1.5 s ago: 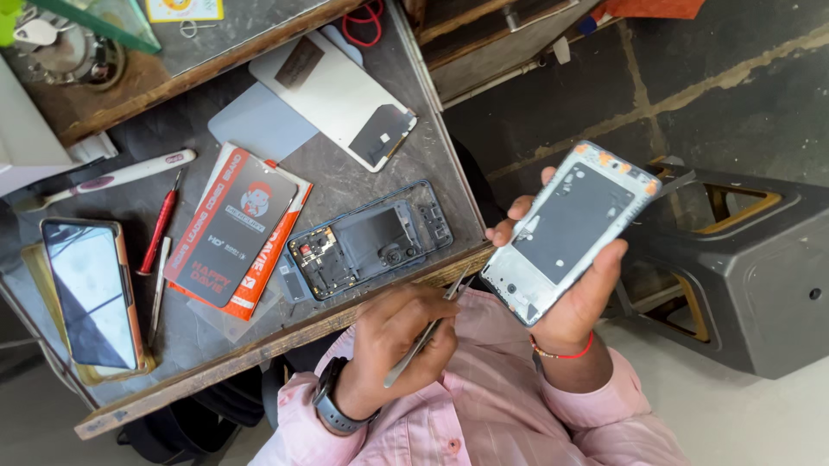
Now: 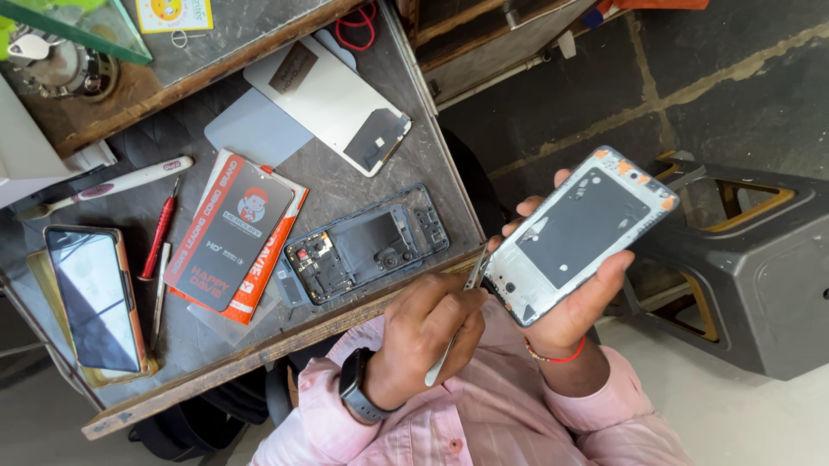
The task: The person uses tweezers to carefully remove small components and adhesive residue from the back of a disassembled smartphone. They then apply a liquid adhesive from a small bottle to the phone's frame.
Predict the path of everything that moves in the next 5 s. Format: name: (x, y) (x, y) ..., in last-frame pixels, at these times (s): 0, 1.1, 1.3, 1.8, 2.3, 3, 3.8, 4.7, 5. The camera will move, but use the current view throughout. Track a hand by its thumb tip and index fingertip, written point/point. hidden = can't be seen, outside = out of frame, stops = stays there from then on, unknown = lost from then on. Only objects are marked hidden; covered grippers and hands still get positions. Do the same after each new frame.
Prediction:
silver phone frame with black center panel: (579, 234) (568, 236) (571, 239) (573, 242) (577, 246) (581, 244) (571, 255) stops
metal tweezers: (456, 324) (437, 334) (462, 310) (472, 302) (471, 295) (462, 312) (458, 330) (455, 307) (463, 304)
left hand: (473, 306)/(478, 295) (459, 315)/(463, 305) (481, 296)/(485, 283) (491, 291)/(496, 276) (492, 282)/(497, 268) (486, 291)/(489, 281) (483, 310)/(488, 299) (475, 294)/(482, 282) (483, 290)/(488, 279)
right hand: (640, 259)/(563, 182) (632, 251)/(555, 183) (630, 255)/(558, 187) (629, 263)/(580, 190) (631, 274)/(590, 189) (642, 271)/(564, 185) (635, 278)/(554, 195) (625, 280)/(552, 192) (626, 283)/(558, 192)

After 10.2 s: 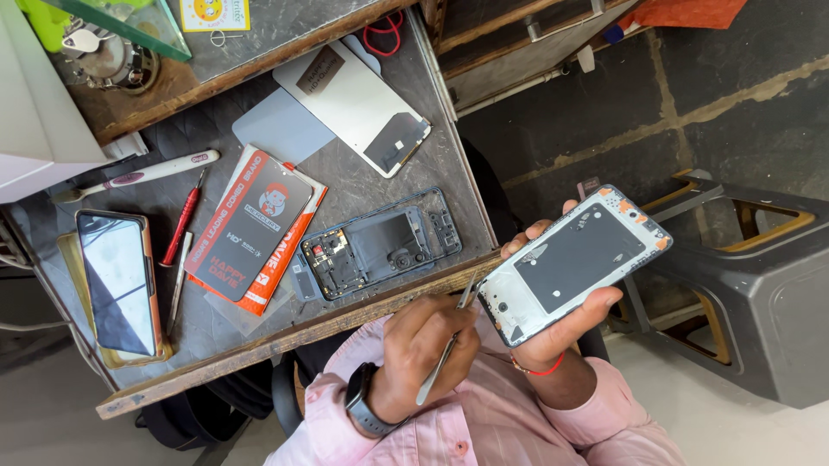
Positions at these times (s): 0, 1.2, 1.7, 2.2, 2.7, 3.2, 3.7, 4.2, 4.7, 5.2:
metal tweezers: (447, 343) (467, 327) (471, 325) (477, 328) (448, 346) (451, 352) (458, 340) (468, 334) (459, 329) (467, 328)
left hand: (469, 318)/(468, 312) (488, 310)/(486, 300) (496, 305)/(494, 293) (504, 316)/(506, 299) (471, 334)/(468, 325) (467, 340)/(469, 327) (470, 345)/(481, 318) (475, 336)/(489, 311) (484, 321)/(486, 307) (489, 323)/(496, 302)
right hand: (630, 296)/(568, 211) (625, 303)/(571, 212) (622, 305)/(572, 209) (616, 315)/(572, 215) (619, 316)/(574, 213) (619, 315)/(571, 214) stops

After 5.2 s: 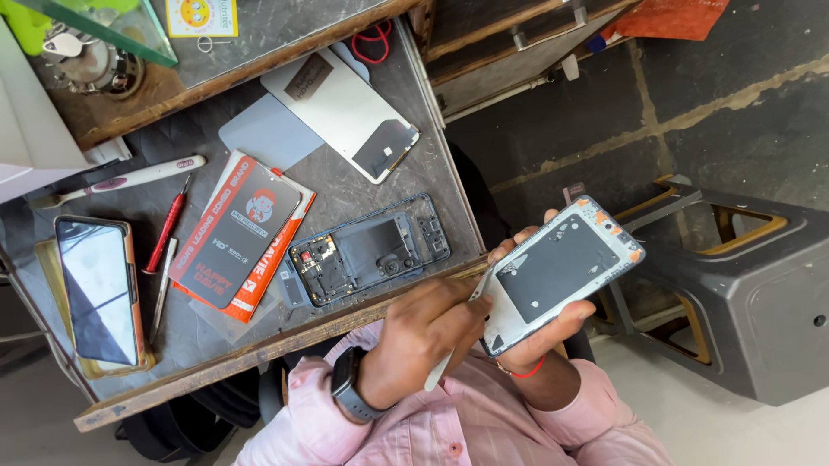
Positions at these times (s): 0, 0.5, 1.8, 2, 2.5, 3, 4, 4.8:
silver phone frame with black center panel: (554, 274) (552, 273) (556, 282) (556, 284) (549, 276) (547, 268) (552, 274) (518, 337)
metal tweezers: (459, 329) (455, 329) (472, 331) (489, 313) (479, 291) (443, 295) (463, 289) (429, 327)
left hand: (480, 324)/(487, 303) (477, 326)/(481, 303) (490, 328)/(501, 302) (506, 314)/(517, 289) (500, 284)/(505, 268) (471, 286)/(476, 270) (491, 278)/(492, 267) (455, 317)/(453, 304)
right hand: (600, 314)/(553, 221) (600, 311)/(554, 218) (618, 314)/(563, 202) (617, 315)/(561, 205) (595, 306)/(545, 215) (604, 288)/(528, 208) (608, 295)/(529, 209) (570, 338)/(500, 286)

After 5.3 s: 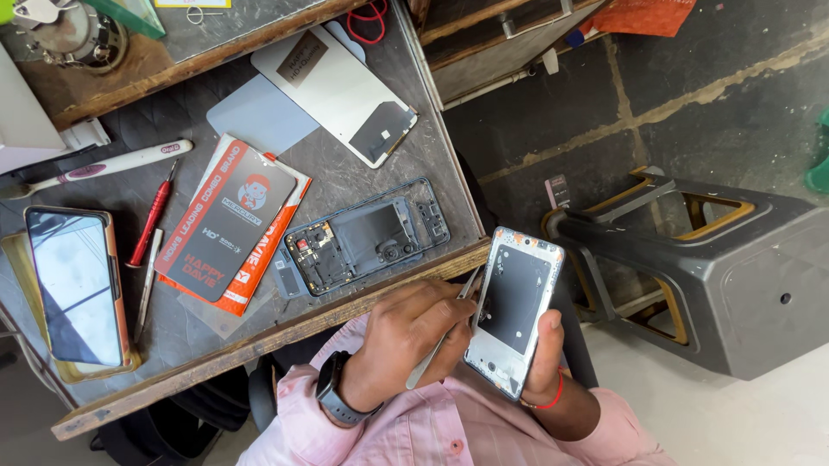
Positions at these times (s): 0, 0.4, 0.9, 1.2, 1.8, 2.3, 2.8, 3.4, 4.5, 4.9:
metal tweezers: (442, 330) (444, 328) (466, 307) (461, 294) (456, 300) (456, 312) (472, 280) (451, 293) (466, 278) (459, 267)
left hand: (464, 324)/(469, 307) (464, 320)/(469, 303) (485, 287)/(488, 276) (486, 276)/(487, 265) (477, 281)/(482, 274) (479, 292)/(481, 283) (497, 260)/(500, 251) (474, 278)/(478, 269) (494, 261)/(495, 250) (489, 250)/(487, 243)
right hand: (558, 315)/(493, 274) (555, 316)/(500, 277) (555, 313)/(491, 274) (556, 320)/(482, 279) (549, 319)/(470, 281) (546, 325)/(471, 279) (546, 321)/(474, 281) (546, 323)/(468, 287) (554, 324)/(467, 297) (556, 324)/(470, 297)

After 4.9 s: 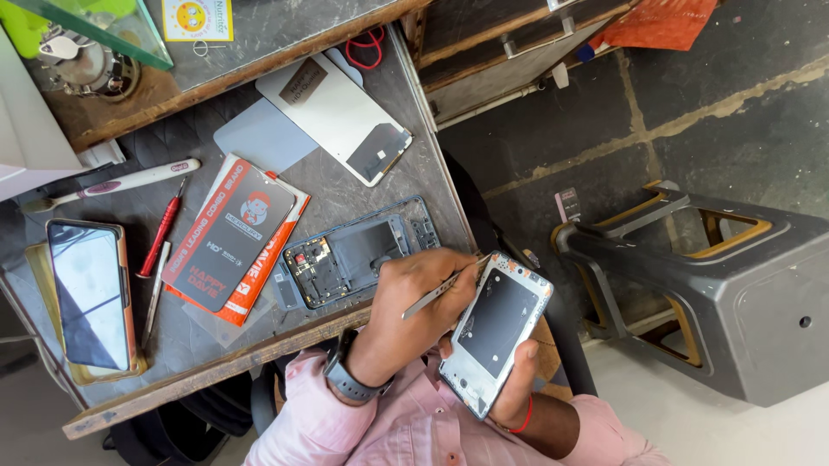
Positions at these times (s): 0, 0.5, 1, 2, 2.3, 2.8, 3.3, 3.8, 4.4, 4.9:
silver phone frame with black center panel: (496, 334) (485, 344) (485, 350) (486, 346) stops
metal tweezers: (444, 286) (433, 296) (437, 321) (430, 308) (427, 312) (434, 315) (425, 325) (434, 320) (423, 331) (416, 332)
left hand: (474, 270)/(472, 263) (464, 279)/(463, 268) (468, 307)/(468, 290) (455, 288)/(460, 280) (452, 292)/(454, 285) (463, 296)/(465, 282) (448, 306)/(454, 299) (458, 298)/(460, 288) (448, 316)/(452, 306) (444, 318)/(446, 303)
right hand: (543, 343)/(461, 313) (533, 349)/(450, 329) (536, 351)/(463, 318) (531, 352)/(455, 326) (530, 350)/(467, 310) (526, 350)/(458, 313) (529, 350)/(465, 311) stops

